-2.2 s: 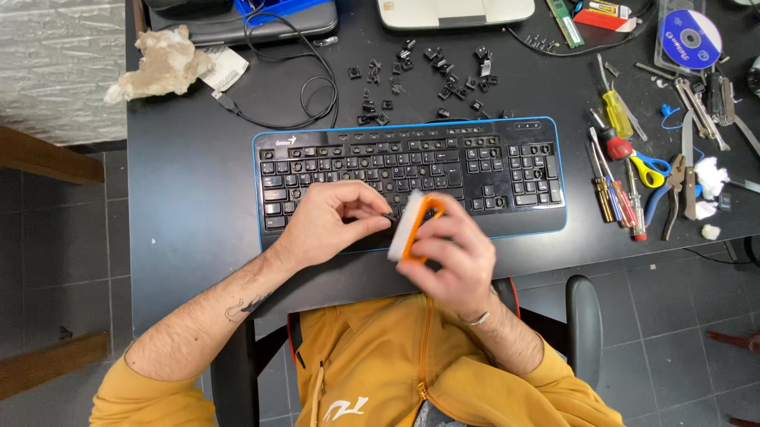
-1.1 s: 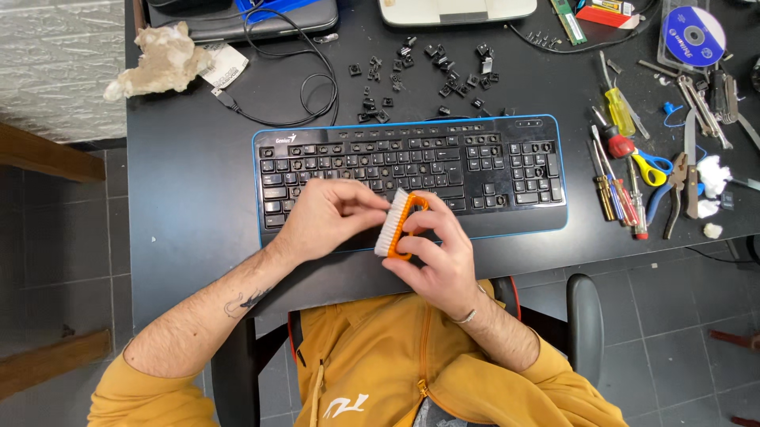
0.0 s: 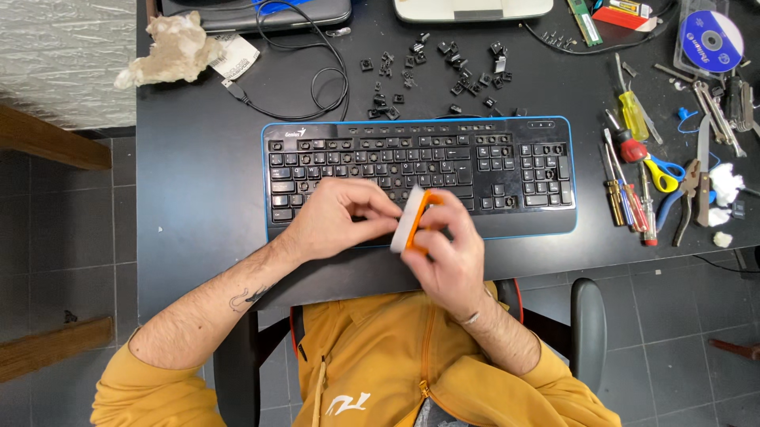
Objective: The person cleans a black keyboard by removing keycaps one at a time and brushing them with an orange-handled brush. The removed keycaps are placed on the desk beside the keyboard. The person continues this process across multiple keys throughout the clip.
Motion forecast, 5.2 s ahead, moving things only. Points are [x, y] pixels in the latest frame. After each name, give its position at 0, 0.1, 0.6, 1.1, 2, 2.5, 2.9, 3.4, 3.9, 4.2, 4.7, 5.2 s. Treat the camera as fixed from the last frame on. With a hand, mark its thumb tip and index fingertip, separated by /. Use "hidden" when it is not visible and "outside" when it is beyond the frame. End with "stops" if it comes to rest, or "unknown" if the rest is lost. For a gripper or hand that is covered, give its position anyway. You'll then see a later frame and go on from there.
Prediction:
orange brush with white bristles: [414, 221] [427, 206] [440, 201] [431, 198] [515, 206] stops
black keycap: [398, 219] [400, 223] [397, 205] [399, 222] [384, 197] [383, 191] [376, 192] [380, 196] hidden hidden hidden hidden
left hand: [398, 225]/[402, 212] [398, 230]/[402, 217] [392, 209]/[398, 196] [393, 225]/[399, 215] [376, 198]/[382, 199] [376, 195]/[380, 191] [374, 198]/[372, 189] [378, 199]/[378, 196] [382, 198]/[382, 195] [381, 199]/[381, 200] stops
right hand: [397, 240]/[415, 241] [414, 227]/[427, 228] [430, 218]/[440, 222] [411, 216]/[425, 223] [503, 218]/[509, 226] stops

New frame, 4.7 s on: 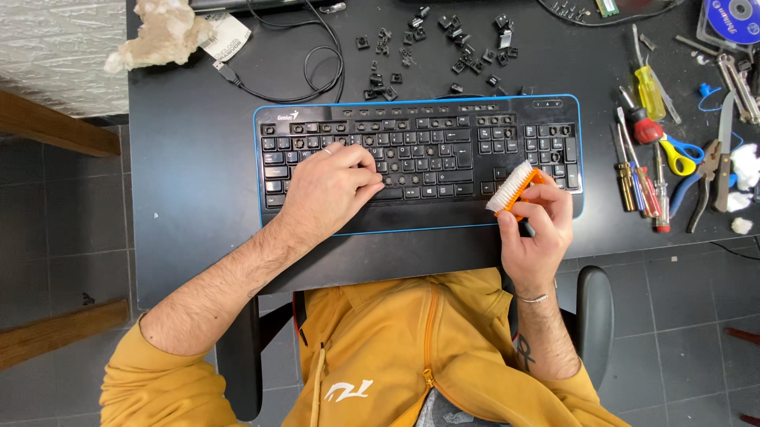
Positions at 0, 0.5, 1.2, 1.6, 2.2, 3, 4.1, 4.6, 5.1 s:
orange brush with white bristles: [514, 189] [515, 191] [503, 206] [503, 220] [476, 227] [457, 218] [481, 232] [454, 232] [449, 204]
black keycap: hidden hidden hidden hidden hidden [389, 87] [405, 99] [416, 197] [423, 222]
left hand: [377, 181]/[376, 187] [375, 184]/[374, 186] [396, 244]/[394, 175] [385, 254]/[394, 191] [445, 114]/[455, 108] [382, 98]/[397, 91] [397, 98]/[414, 93] [412, 200]/[420, 188] [417, 219]/[425, 215]
right hand: [503, 203]/[510, 211] [502, 207]/[510, 214] [472, 212]/[505, 222] [473, 234]/[502, 224] [447, 239]/[465, 232] [427, 237]/[451, 232] [488, 271]/[477, 225] [459, 271]/[458, 222] [431, 229]/[456, 196]

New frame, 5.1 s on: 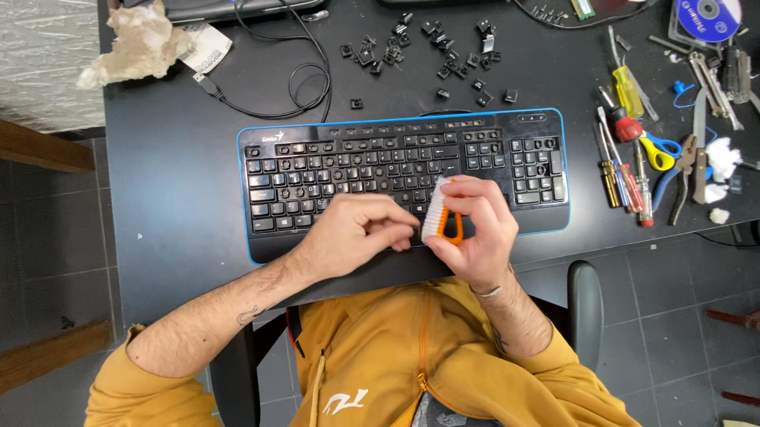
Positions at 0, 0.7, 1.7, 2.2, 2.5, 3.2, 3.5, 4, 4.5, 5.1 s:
orange brush with white bristles: [441, 213] [431, 214] [415, 237] [414, 249] [436, 213] [446, 220] [446, 219] [423, 204] [432, 203] [411, 224]
black keycap: [416, 232] [407, 234] [398, 215] [403, 221] [403, 216] [396, 200] [398, 199] [402, 214] [397, 208] [399, 214]
left hand: [410, 230]/[417, 226] [407, 234]/[413, 234] [397, 219]/[402, 204] [402, 226]/[410, 213] [395, 223]/[404, 204] [393, 212]/[399, 189] [395, 210]/[401, 189] [400, 220]/[408, 203] [394, 214]/[399, 196] [400, 220]/[402, 206]
right hand: [424, 240]/[447, 205] [409, 234]/[434, 207] [396, 275]/[417, 233] [379, 296]/[413, 249] [417, 230]/[440, 210] [476, 237]/[458, 227] [473, 238]/[461, 226] [409, 223]/[435, 210] [405, 226]/[442, 214] [384, 255]/[421, 228]

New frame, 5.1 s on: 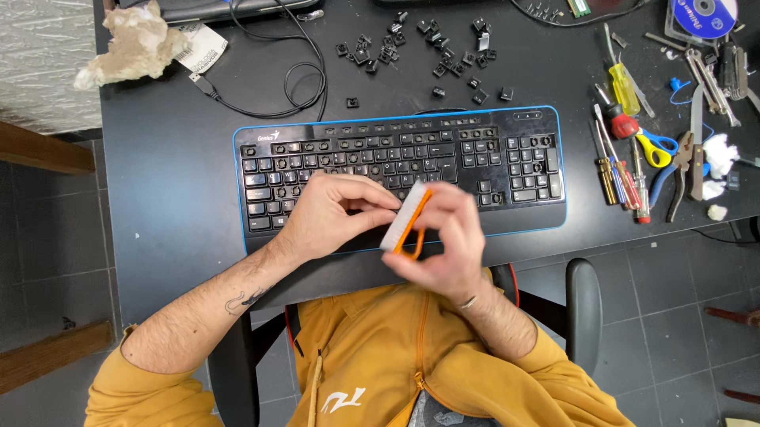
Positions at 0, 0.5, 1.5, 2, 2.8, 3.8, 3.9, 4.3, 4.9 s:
orange brush with white bristles: [407, 221] [443, 190] [410, 216] [467, 214] [476, 214] stops
black keycap: [395, 211] [397, 211] [391, 215] [317, 139] [318, 143] [331, 173] stops
left hand: [396, 217]/[398, 203] [393, 217]/[396, 204] [391, 222]/[396, 206] [310, 146]/[323, 129] [317, 155]/[328, 132] [333, 184]/[331, 170] [332, 184]/[329, 170] [326, 181]/[331, 170] [326, 187]/[335, 167]
right hand: [380, 253]/[417, 225] [417, 216]/[454, 196] [383, 247]/[416, 222] [445, 235]/[475, 220] [456, 232]/[486, 221] stops

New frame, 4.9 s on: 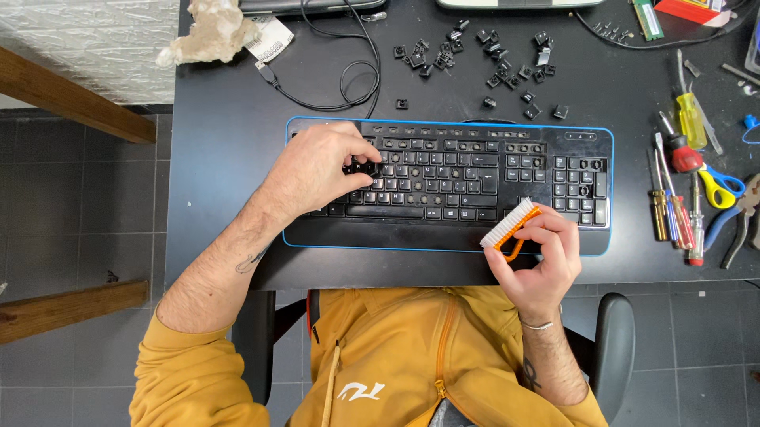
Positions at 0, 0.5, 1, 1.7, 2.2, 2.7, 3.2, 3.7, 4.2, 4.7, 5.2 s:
left hand: [365, 181]/[376, 163] [373, 170]/[381, 165] [377, 175]/[381, 178] [372, 176]/[378, 159] [375, 178]/[378, 156] [369, 179]/[378, 159] [370, 177]/[377, 162] [370, 175]/[371, 172] [372, 173]/[372, 169] [370, 172]/[369, 168] [373, 202]/[379, 183]

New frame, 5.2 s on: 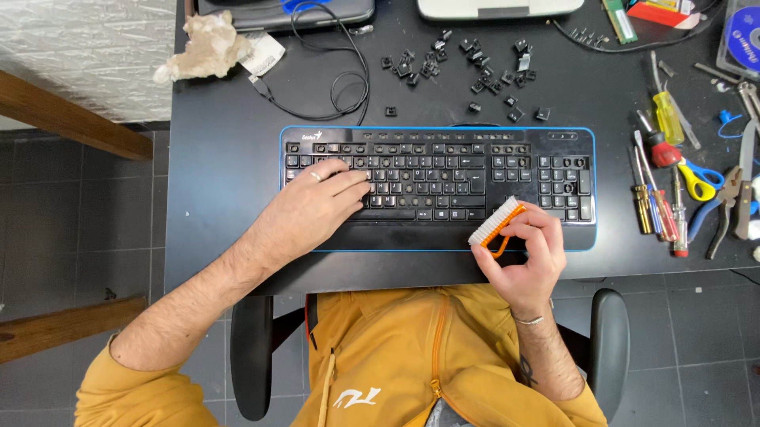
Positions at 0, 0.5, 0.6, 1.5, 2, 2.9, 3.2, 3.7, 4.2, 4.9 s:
orange brush with white bristles: [499, 225] [501, 226] [502, 227] [503, 227] [499, 227] [501, 229] [498, 228] [501, 233] [434, 252] [435, 221]
black keycap: hidden hidden hidden hidden [405, 65] [407, 57] [425, 55] [426, 184] [429, 210] [420, 212]
left hand: [368, 204]/[373, 185] [391, 254]/[375, 187] [391, 255]/[376, 185] [392, 152]/[397, 109] [402, 77]/[397, 64] [406, 64]/[404, 57] [427, 68]/[421, 55] [423, 194]/[432, 174] [424, 218]/[436, 199] [422, 216]/[430, 200]
right hand: [475, 238]/[504, 234] [478, 238]/[507, 235] [479, 238]/[508, 235] [478, 241]/[508, 236] [478, 242]/[505, 235] [479, 245]/[508, 237] [477, 245]/[506, 236] [489, 250]/[512, 240] [419, 291]/[448, 257] [403, 250]/[438, 222]

